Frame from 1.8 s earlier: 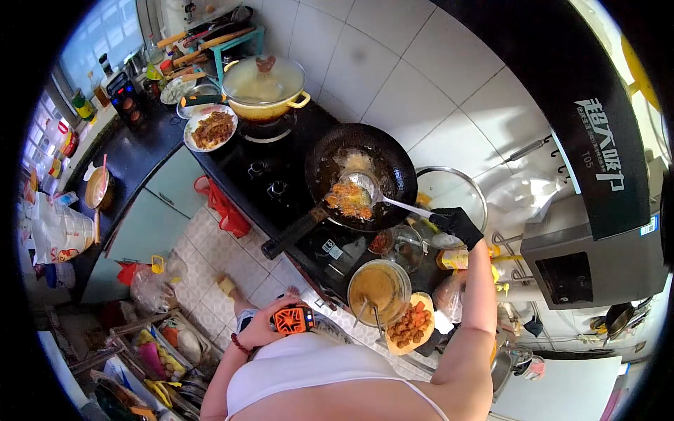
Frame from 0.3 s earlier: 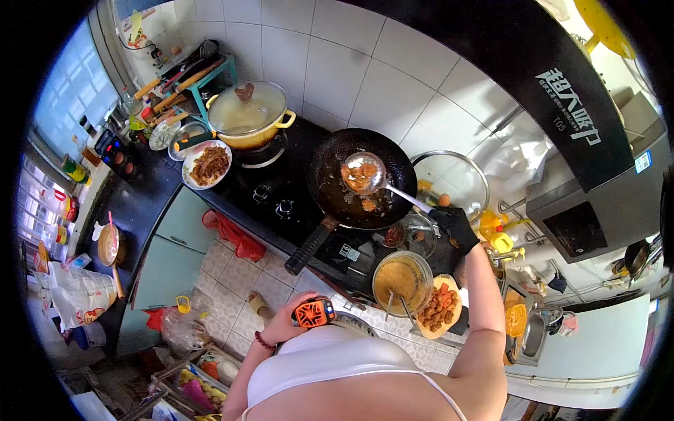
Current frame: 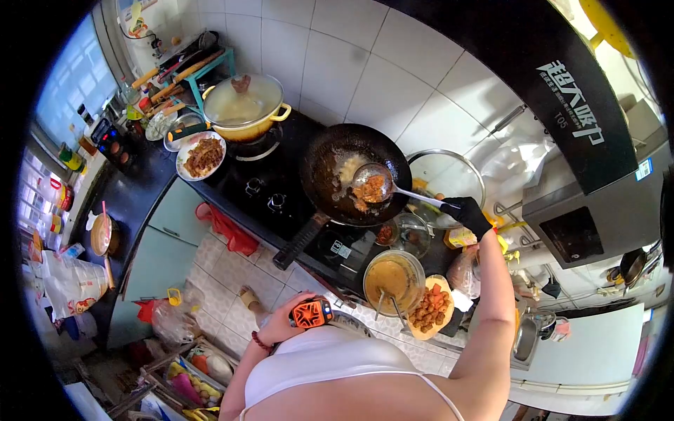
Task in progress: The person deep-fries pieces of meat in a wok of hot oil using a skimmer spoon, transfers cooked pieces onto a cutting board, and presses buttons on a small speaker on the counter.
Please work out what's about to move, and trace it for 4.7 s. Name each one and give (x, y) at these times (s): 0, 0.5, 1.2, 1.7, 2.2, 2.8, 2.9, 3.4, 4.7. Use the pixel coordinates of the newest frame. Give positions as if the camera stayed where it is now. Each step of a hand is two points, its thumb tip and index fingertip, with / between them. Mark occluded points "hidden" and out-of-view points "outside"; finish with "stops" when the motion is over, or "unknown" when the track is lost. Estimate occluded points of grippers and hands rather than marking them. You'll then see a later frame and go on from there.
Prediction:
metal skimmer spoon: (395, 189) (363, 206) (350, 207) (352, 207) (361, 194) (355, 199) (348, 203) (354, 200) (365, 199)
batch of browned fried meat pieces: (370, 189) (338, 200) (331, 185) (345, 184) (368, 163) (367, 170) (357, 181) (362, 181) (369, 171)
left hand: (314, 328)/(315, 297) (314, 327)/(316, 295) (303, 325)/(305, 291) (257, 312)/(269, 280) (226, 271)/(246, 272) (227, 268)/(246, 269) (228, 267)/(247, 267) (227, 281)/(243, 265) (231, 276)/(253, 263)
right hand: (444, 208)/(442, 205) (420, 231)/(415, 228) (386, 251)/(382, 253) (361, 264)/(358, 265) (351, 255)/(350, 254) (347, 254)/(340, 253) (346, 254)/(340, 254) (350, 252)/(346, 252) (358, 256)/(353, 256)

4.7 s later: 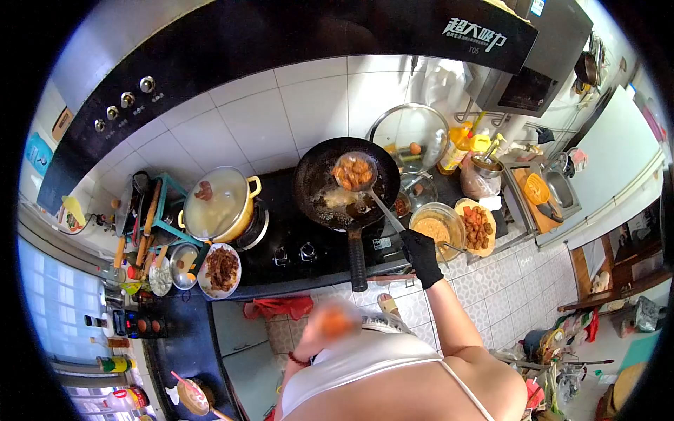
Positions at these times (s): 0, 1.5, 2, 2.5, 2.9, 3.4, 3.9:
metal skimmer spoon: (372, 194) (381, 206) (410, 204) (520, 228) (520, 232) (523, 230) (510, 209)
batch of browned fried meat pieces: (353, 173) (363, 188) (371, 182) (489, 216) (478, 227) (475, 232) (475, 232)
left hand: (337, 325)/(342, 304) (342, 337)/(344, 314) (375, 341)/(382, 325) (421, 343)/(424, 314) (446, 337)/(443, 310) (447, 335)/(443, 308) (434, 327)/(431, 310)
right hand: (402, 235)/(398, 239) (407, 243)/(404, 246) (421, 252)/(419, 242) (508, 263)/(507, 264) (507, 263)/(505, 265) (511, 263)/(513, 261) (503, 258)/(500, 255)

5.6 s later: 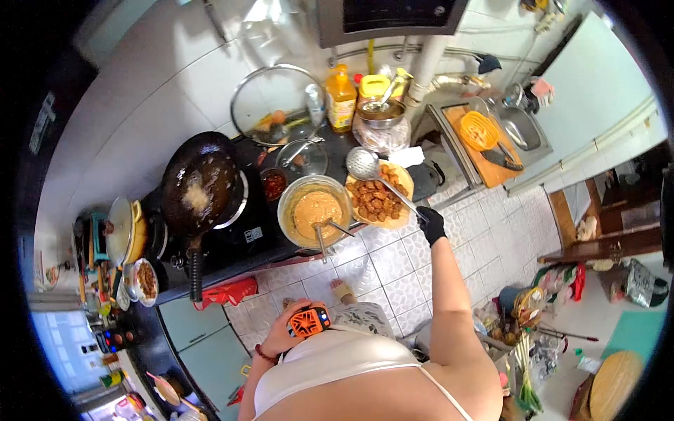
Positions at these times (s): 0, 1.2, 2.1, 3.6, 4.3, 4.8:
metal skimmer spoon: (381, 180) (304, 226) stops
left hand: (313, 336)/(311, 305) (212, 383)/(196, 362) (134, 373)/(130, 368) (110, 351)/(103, 350) (146, 371)/(150, 375) (160, 381)/(157, 378)
right hand: (421, 210)/(419, 209) (179, 360)/(176, 361) (131, 350)/(130, 350) (134, 342)/(136, 337) (142, 348)/(142, 346) (141, 345)/(140, 352)

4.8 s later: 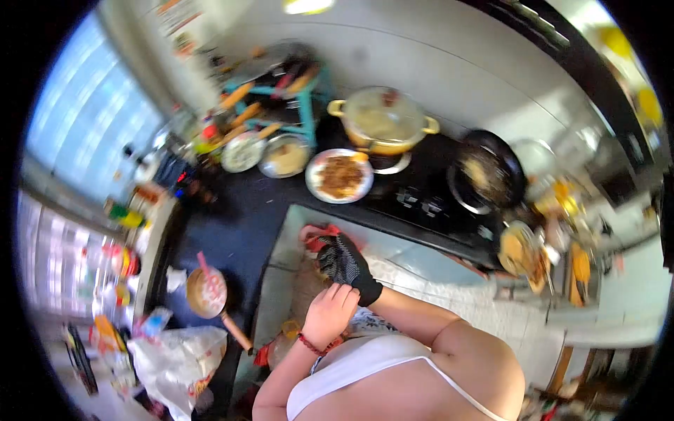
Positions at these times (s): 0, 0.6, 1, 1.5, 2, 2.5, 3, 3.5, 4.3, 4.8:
metal skimmer spoon: (561, 257) (561, 257) (549, 253) (543, 253) (554, 253) (545, 186) (503, 182) (503, 187) (530, 183) (508, 194)
left hand: (358, 302)/(355, 297) (422, 333)/(442, 308) (496, 311)/(496, 289) (510, 309)/(509, 285) (501, 310)/(507, 283) (481, 314)/(491, 286) (458, 323)/(463, 294) (461, 321)/(467, 292) (458, 312)/(463, 284) (458, 312)/(461, 285)
right hand: (338, 236)/(325, 242) (532, 268)/(526, 269) (553, 281)/(558, 280) (547, 278)/(547, 286) (559, 284)/(560, 293) (555, 226)/(552, 229) (521, 206)/(520, 206) (522, 214)/(520, 221) (541, 212)/(541, 214) (524, 222)/(521, 219)

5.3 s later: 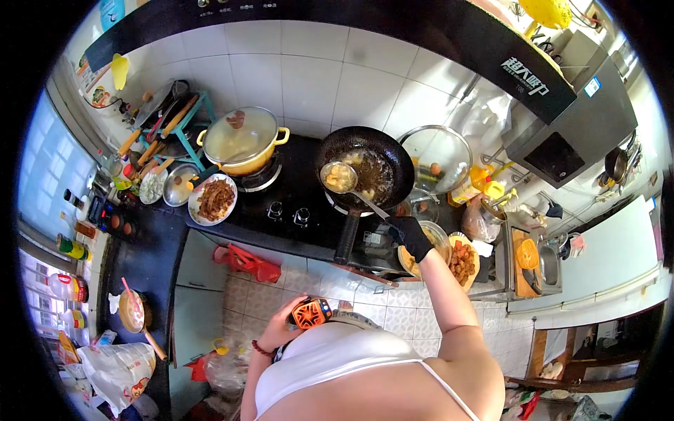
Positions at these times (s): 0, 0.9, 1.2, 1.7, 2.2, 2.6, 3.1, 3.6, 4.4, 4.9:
metal skimmer spoon: (356, 193) (389, 186) (394, 181) (403, 179) (394, 181) (359, 187) (368, 184) (373, 181) (380, 183) (400, 189)
batch of small golden fried pieces: (337, 178) (373, 158) (377, 154) (383, 168) (372, 172) (339, 173) (354, 169) (357, 167) (367, 165) (382, 177)
right hand: (389, 228)/(384, 223) (406, 221)/(402, 218) (409, 221)/(407, 220) (416, 218)/(419, 221) (415, 209)/(418, 207) (390, 214)/(387, 214) (395, 216)/(391, 216) (397, 212)/(396, 223) (401, 226)/(399, 219) (421, 216)/(424, 218)

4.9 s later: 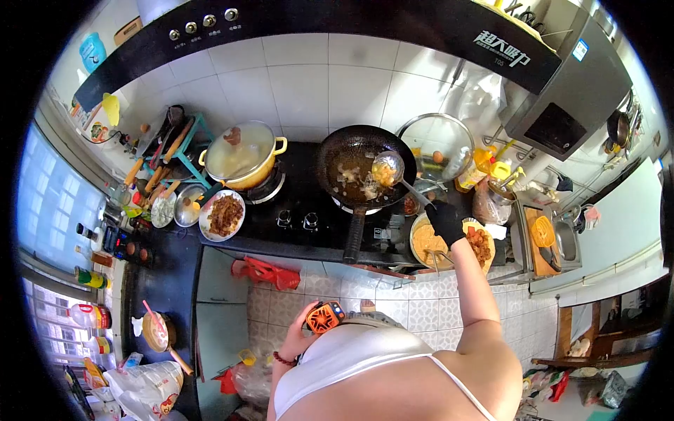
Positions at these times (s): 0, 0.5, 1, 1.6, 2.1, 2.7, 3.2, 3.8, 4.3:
metal skimmer spoon: (402, 182) (363, 195) (370, 182) (363, 198) (383, 186) (390, 186) (379, 182) (381, 188) (375, 188)
batch of small golden fried pieces: (383, 173) (344, 181) (354, 170) (346, 186) (369, 170) (377, 172) (365, 170) (368, 170) (362, 176)
right hand: (427, 207)/(430, 208) (401, 214)/(396, 214) (398, 210)/(399, 212) (408, 219)/(402, 224) (410, 213)/(406, 213) (413, 220)/(411, 218) (406, 217)/(405, 217) (405, 220)/(403, 222) (403, 213)/(403, 220)

